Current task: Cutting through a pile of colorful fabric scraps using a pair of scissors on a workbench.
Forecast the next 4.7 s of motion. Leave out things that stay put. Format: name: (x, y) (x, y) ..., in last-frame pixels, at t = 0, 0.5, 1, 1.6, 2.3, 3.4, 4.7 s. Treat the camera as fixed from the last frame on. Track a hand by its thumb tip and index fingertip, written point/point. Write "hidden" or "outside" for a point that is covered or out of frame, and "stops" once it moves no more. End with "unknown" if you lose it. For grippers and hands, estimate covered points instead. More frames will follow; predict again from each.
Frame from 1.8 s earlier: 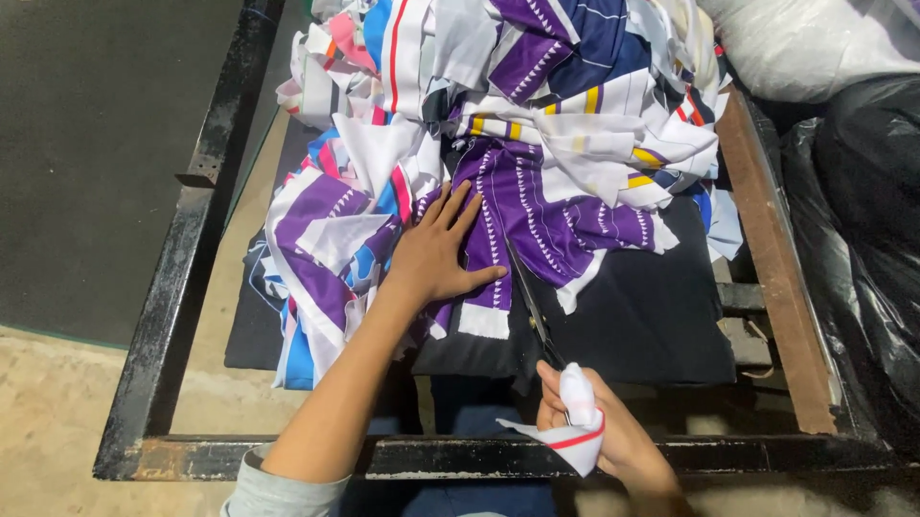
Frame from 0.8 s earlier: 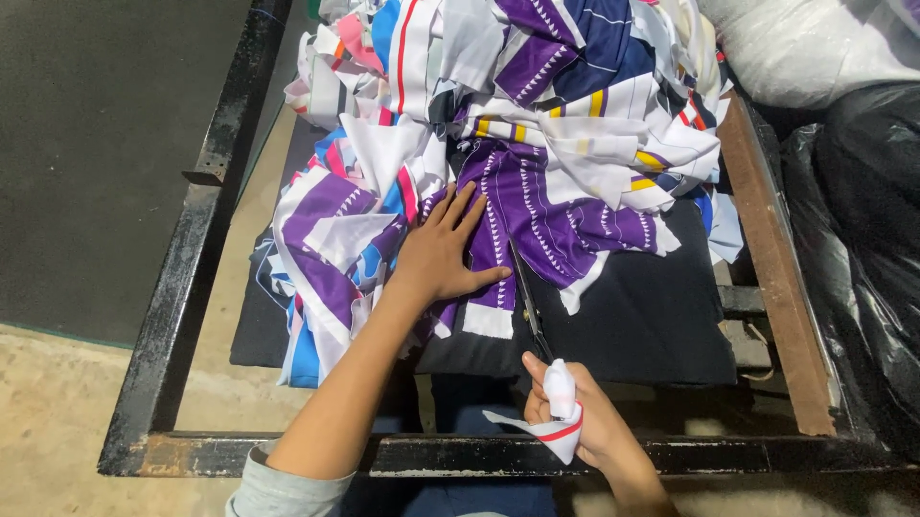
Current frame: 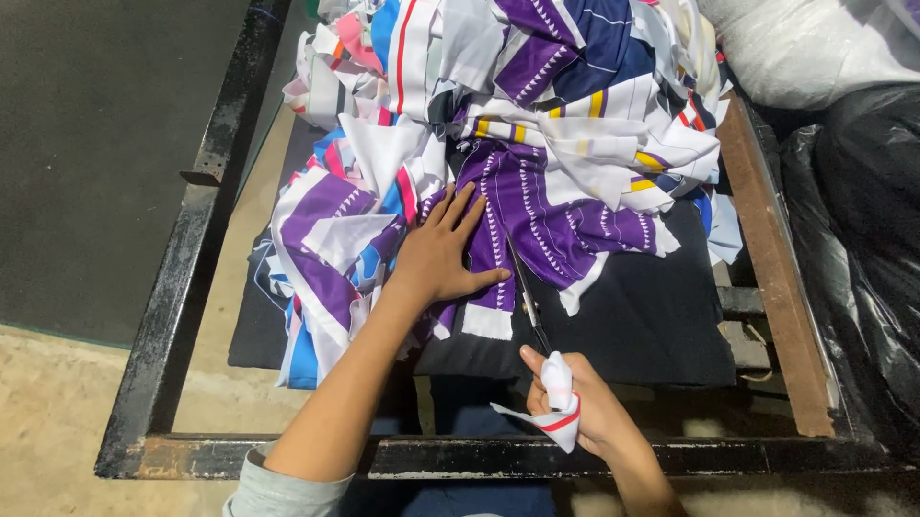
scissors with cloth-wrapped handle: (535, 322) (532, 310) (526, 296) (524, 285) (551, 306) (667, 272) (572, 345)
purple patterned fabric piece: (536, 225) (538, 224) (538, 224) (538, 223) (541, 222) (569, 244) (566, 255)
left hand: (508, 273)/(483, 194) (508, 275)/(483, 196) (509, 275)/(483, 196) (505, 282)/(480, 203) (479, 250)/(476, 219) (518, 265)/(507, 233) (526, 269)/(489, 200)
right hand: (524, 351)/(556, 401) (521, 338)/(553, 385) (515, 326)/(543, 369) (513, 311)/(531, 350) (543, 338)/(556, 394) (629, 300)/(628, 324) (576, 387)/(607, 409)

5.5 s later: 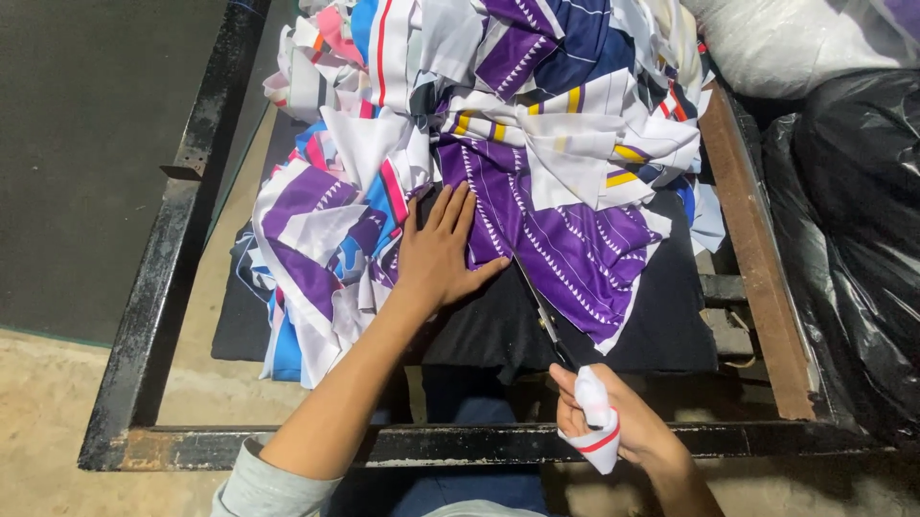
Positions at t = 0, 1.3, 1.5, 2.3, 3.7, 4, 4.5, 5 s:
scissors with cloth-wrapped handle: (553, 335) (550, 335) (551, 333) (544, 324) (535, 301) (547, 317) (629, 192) (577, 192)
purple patterned fabric piece: (546, 244) (543, 245) (546, 246) (544, 243) (542, 237) (545, 236) (532, 219) (491, 192)
left hand: (509, 259)/(471, 190) (509, 261)/(469, 191) (510, 261)/(470, 192) (509, 263)/(470, 191) (508, 263)/(470, 191) (420, 209)/(440, 179) (546, 286)/(543, 240) (471, 212)/(438, 178)
right hand: (557, 368)/(588, 438) (555, 366)/(593, 422) (551, 369)/(580, 435) (542, 358)/(575, 411) (529, 332)/(570, 372) (571, 354)/(585, 392) (597, 203)/(581, 233) (542, 228)/(551, 250)

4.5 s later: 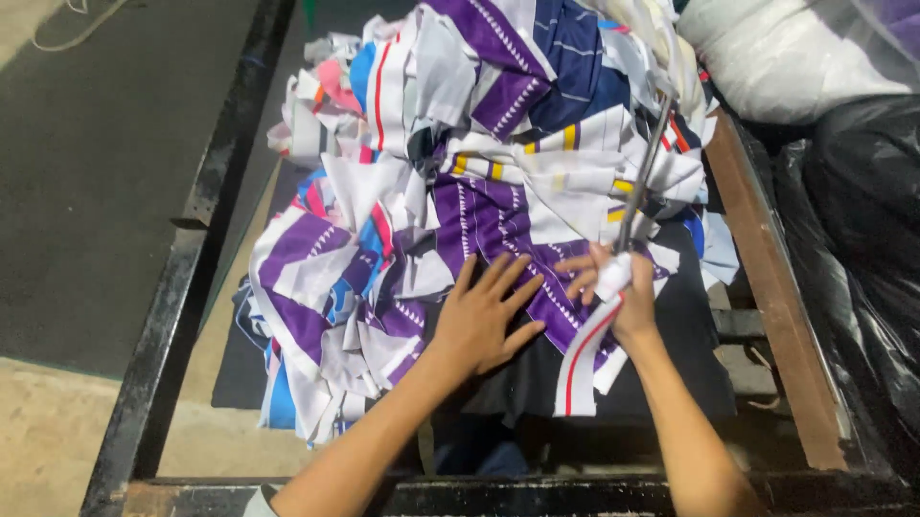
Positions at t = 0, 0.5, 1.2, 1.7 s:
scissors with cloth-wrapped handle: (627, 230) (572, 232) (624, 231) (600, 236)
purple patterned fabric piece: (529, 258) (486, 233) (513, 253) (516, 258)
left hand: (544, 328)/(541, 279) (466, 253)/(435, 219) (479, 279)/(473, 231) (482, 255)/(452, 200)
right hand: (595, 242)/(580, 272) (538, 269)/(548, 290) (576, 250)/(572, 265) (566, 282)/(560, 272)

